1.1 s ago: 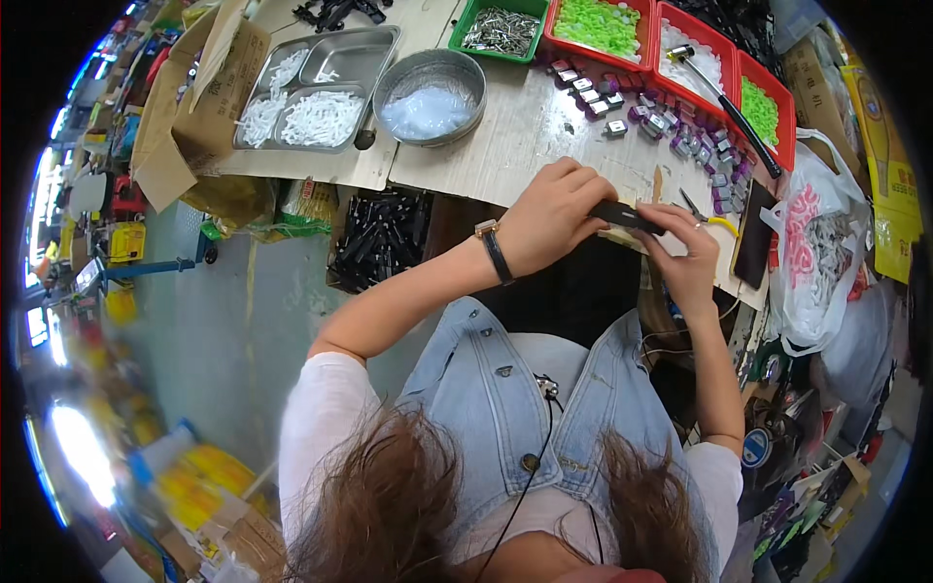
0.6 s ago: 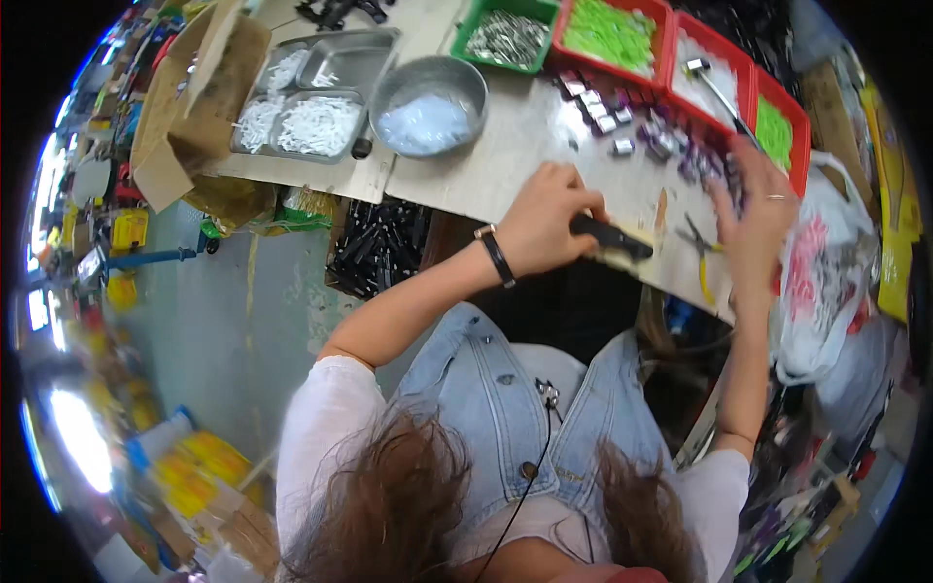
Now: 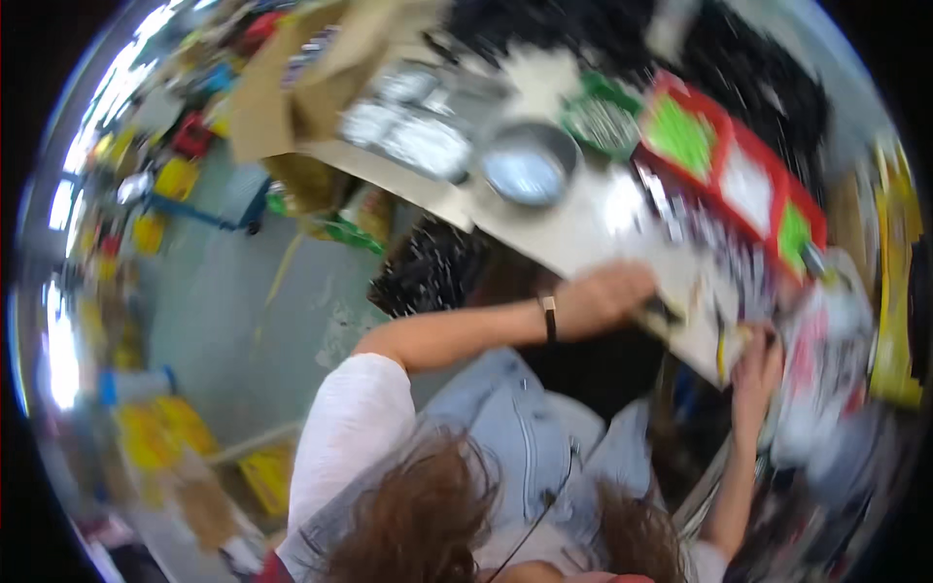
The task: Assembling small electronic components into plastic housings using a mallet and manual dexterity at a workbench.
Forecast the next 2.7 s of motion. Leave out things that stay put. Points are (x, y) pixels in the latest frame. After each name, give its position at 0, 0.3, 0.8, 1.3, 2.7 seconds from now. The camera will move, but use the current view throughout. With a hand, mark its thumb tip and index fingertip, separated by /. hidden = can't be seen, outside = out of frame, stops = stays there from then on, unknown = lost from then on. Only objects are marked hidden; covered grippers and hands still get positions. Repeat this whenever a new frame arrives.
black plastic housing: (652, 303) (661, 306) (658, 303) (645, 304) (596, 262)
small mallet with yellow head and black handle: (786, 305) (728, 395) (702, 359) (667, 351) (750, 232)
left hand: (627, 319)/(658, 290) (623, 306)/(661, 285) (628, 315)/(661, 285) (629, 327)/(638, 261) (591, 273)/(589, 255)
right hand: (761, 337)/(758, 327) (704, 403)/(709, 400) (705, 379)/(700, 395) (686, 367)/(690, 373) (629, 284)/(638, 279)

